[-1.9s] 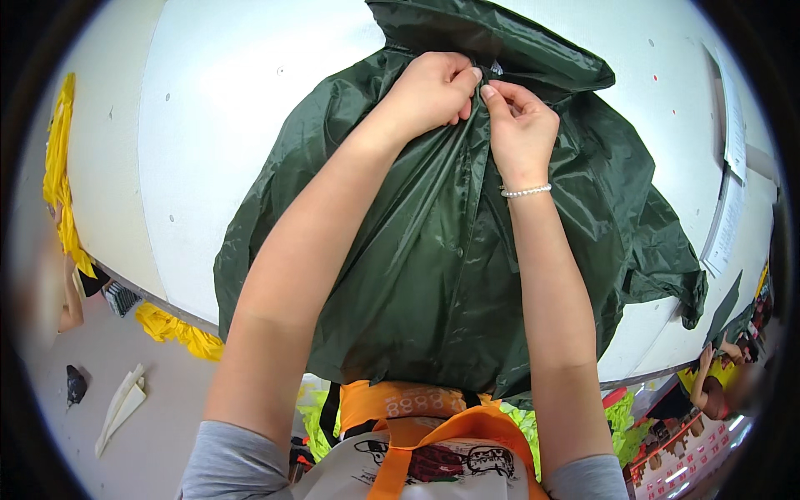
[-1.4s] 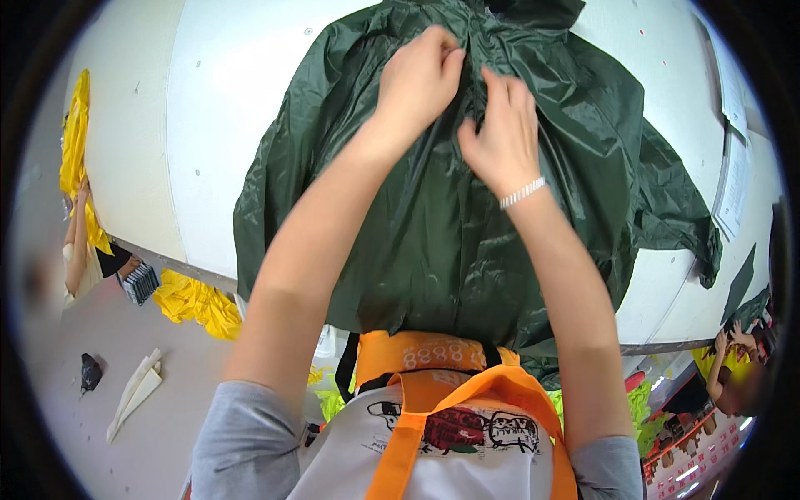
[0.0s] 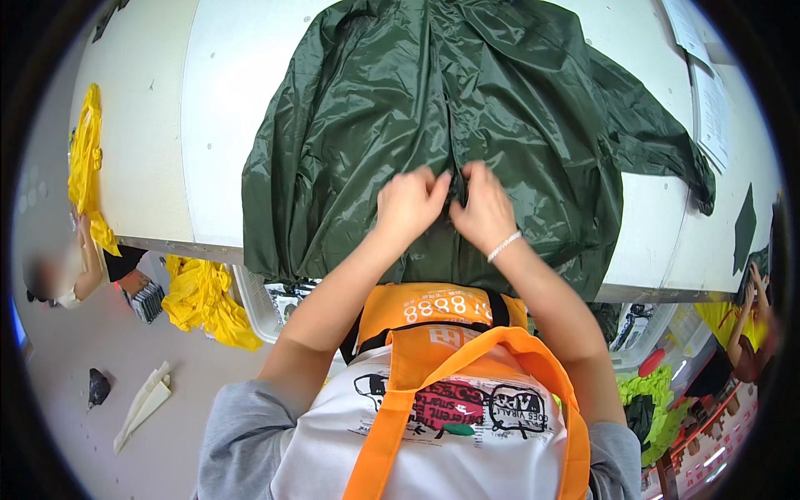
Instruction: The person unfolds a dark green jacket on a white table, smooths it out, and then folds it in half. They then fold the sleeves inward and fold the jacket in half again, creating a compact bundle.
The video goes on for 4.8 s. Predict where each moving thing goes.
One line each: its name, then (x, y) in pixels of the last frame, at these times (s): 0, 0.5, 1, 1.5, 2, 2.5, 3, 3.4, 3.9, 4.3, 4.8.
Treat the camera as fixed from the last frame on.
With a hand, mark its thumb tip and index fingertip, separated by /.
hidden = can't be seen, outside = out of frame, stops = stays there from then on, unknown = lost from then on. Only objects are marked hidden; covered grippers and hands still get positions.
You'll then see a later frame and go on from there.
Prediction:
dark green rain jacket: (444, 125) (444, 144) (446, 152) (446, 163) (449, 153) (457, 144) (461, 138) (453, 144) (460, 153) (468, 150) (486, 139)
left hand: (448, 178)/(428, 191) (449, 217)/(441, 233) (450, 218)/(443, 223) (392, 248)/(377, 222) (375, 194)/(347, 161) (430, 122)/(407, 110) (462, 172)/(452, 190) (443, 204)/(438, 205) (463, 270)/(442, 279) (463, 270)/(449, 282) (463, 273)/(441, 274)
right hand: (458, 198)/(469, 174) (456, 230)/(459, 228) (446, 232)/(459, 230) (453, 238)/(462, 222) (538, 215)/(572, 190) (495, 173)/(505, 150) (457, 195)/(466, 189) (465, 172)/(474, 173) (476, 289)/(484, 288) (470, 280)/(472, 276) (448, 284)/(459, 281)

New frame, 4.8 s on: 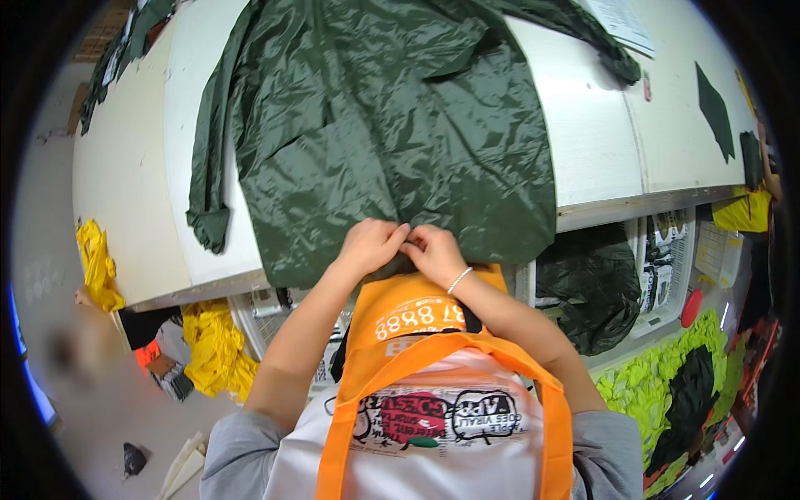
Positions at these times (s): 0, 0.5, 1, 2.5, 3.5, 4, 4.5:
dark green rain jacket: (381, 106) (398, 90) (368, 93) (314, 84) (304, 88) (333, 87) (322, 101)
small thread snips: (646, 86) (646, 86) hidden (317, 123) (302, 126) (338, 88) (265, 146)
left hand: (407, 229)/(392, 241) (397, 195)/(382, 159) (413, 228)/(392, 172) (294, 143)/(286, 132) (261, 167)/(261, 170) (256, 182)/(252, 179) (273, 138)/(265, 150)
right hand: (401, 248)/(412, 244) (576, 89)/(570, 89) (641, 88)/(647, 90) (308, 129)/(318, 130) (301, 136)/(304, 120) (332, 98)/(341, 94) (269, 152)/(271, 138)

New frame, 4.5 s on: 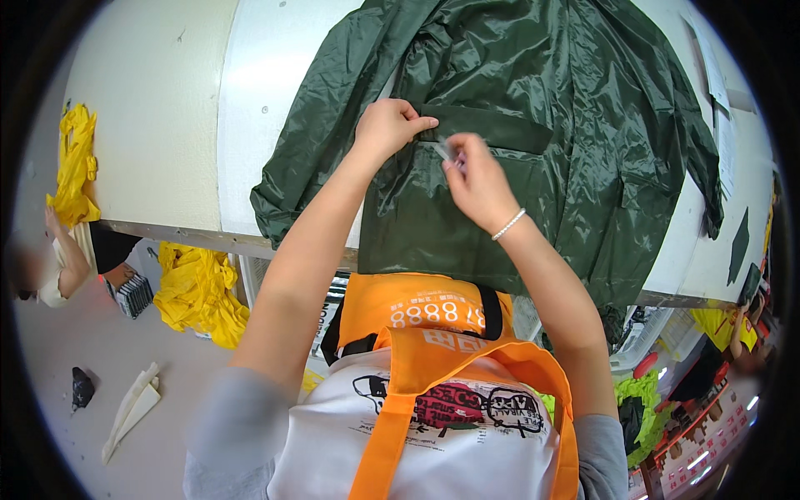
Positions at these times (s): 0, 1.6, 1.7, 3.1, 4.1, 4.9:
dark green rain jacket: (525, 131) (529, 129) (527, 128) (539, 140) (572, 195) (559, 213)
small thread snips: (451, 155) (430, 171) (428, 166) (548, 113) (498, 296) (497, 328)
left hand: (434, 127)/(410, 130) (408, 136)/(408, 134) (406, 133)/(406, 132) (274, 237)/(274, 200) (387, 258)/(408, 216) (373, 230)/(366, 206)
right hand: (450, 163)/(456, 144) (434, 168)/(439, 157) (433, 168)/(439, 155) (520, 111)/(528, 115) (450, 246)/(451, 223) (469, 247)/(464, 250)

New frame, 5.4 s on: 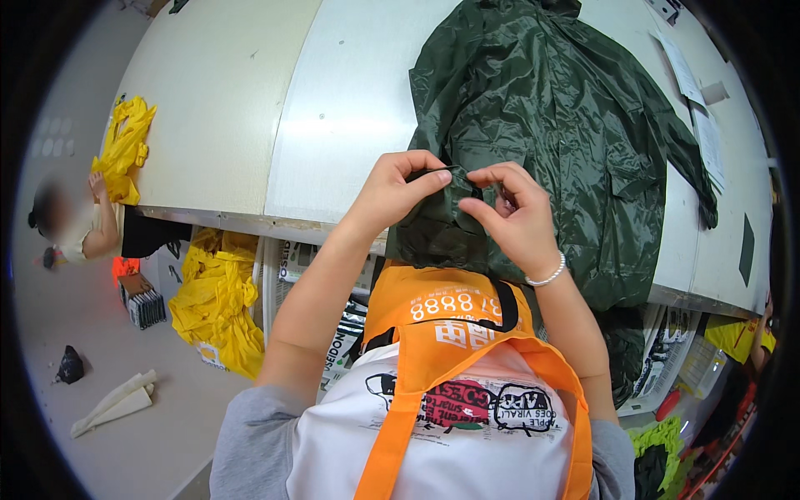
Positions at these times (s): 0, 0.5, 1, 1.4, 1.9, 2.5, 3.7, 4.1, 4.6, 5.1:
dark green rain jacket: (550, 144) (553, 135) (552, 135) (550, 133) (547, 131) (534, 134) (542, 132) (548, 140) (546, 146) (546, 135)
small thread snips: (505, 196) (499, 184) (507, 162) (485, 176) (485, 173) (527, 138) (542, 165) (560, 205) (522, 252) (571, 242)
left hand: (448, 177)/(446, 182) (457, 184)/(460, 177) (457, 180)/(458, 176) (446, 155)/(451, 152) (443, 152)/(447, 154) (374, 264)/(367, 231) (462, 174)/(463, 155) (451, 181)/(462, 169) (457, 181)/(460, 173) (472, 211)/(469, 201)
right hand: (469, 200)/(478, 178) (478, 184)/(485, 178) (491, 173)/(497, 162) (475, 178)/(483, 169) (471, 176)/(477, 165) (503, 134)/(511, 146) (504, 178)/(529, 172) (532, 186)/(550, 188) (487, 243)/(517, 244) (532, 228)/(544, 219)

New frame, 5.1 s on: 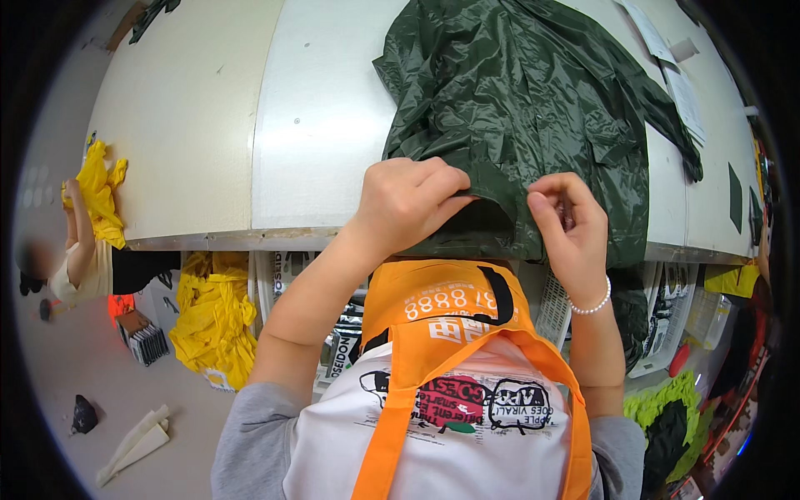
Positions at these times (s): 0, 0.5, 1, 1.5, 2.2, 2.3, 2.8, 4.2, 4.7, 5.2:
dark green rain jacket: (522, 110) (521, 114) (523, 113) (517, 113) (555, 137) (553, 135) (544, 136) (618, 138) (625, 147) (644, 155)
small thread snips: (562, 212) (522, 203) (504, 205) (483, 207) (626, 203) (643, 189) (620, 123) hidden (685, 205) (688, 228)
left hand: (459, 196)/(456, 186) (457, 207)/(455, 201) (451, 201)/(447, 195) (432, 205)/(432, 194) (540, 224)/(542, 194) (577, 239)/(580, 203) (577, 241)/(577, 205) (647, 170)/(655, 168) (663, 213)/(665, 197) (669, 213)/(674, 216)
right hand: (522, 204)/(532, 193) (506, 191)/(510, 188) (497, 211)/(496, 199) (475, 217)/(478, 203) (619, 202)/(620, 191) (635, 185)/(638, 169) (613, 127)/(614, 131) (677, 216)/(684, 203) (678, 200)/(675, 197) (685, 222)/(693, 221)

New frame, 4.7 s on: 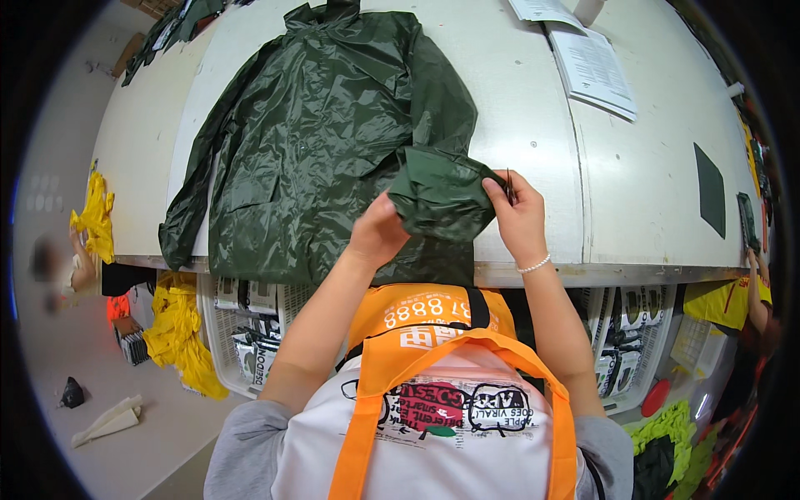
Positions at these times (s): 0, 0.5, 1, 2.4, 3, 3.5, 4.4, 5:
dark green rain jacket: (331, 144) (332, 144) (325, 149) (340, 151) (329, 148) (327, 145) (339, 159) (338, 161)
small thread snips: (510, 187) (506, 221) (536, 242) (511, 238) (528, 229) (464, 216) (399, 206) hidden
left hand: (399, 206)/(426, 184) (405, 202)/(393, 203) (456, 218)/(462, 170) (473, 229)/(465, 228) (482, 251)/(481, 237) (291, 266)/(273, 235) (343, 195)/(338, 159) (349, 257)/(360, 238)
right hand: (485, 182)/(486, 180) (502, 213)/(509, 207) (523, 232)/(530, 235) (498, 244)/(512, 230) (517, 232)/(525, 222) (423, 280)/(419, 251) (408, 196)/(405, 171) (402, 265)/(402, 260)

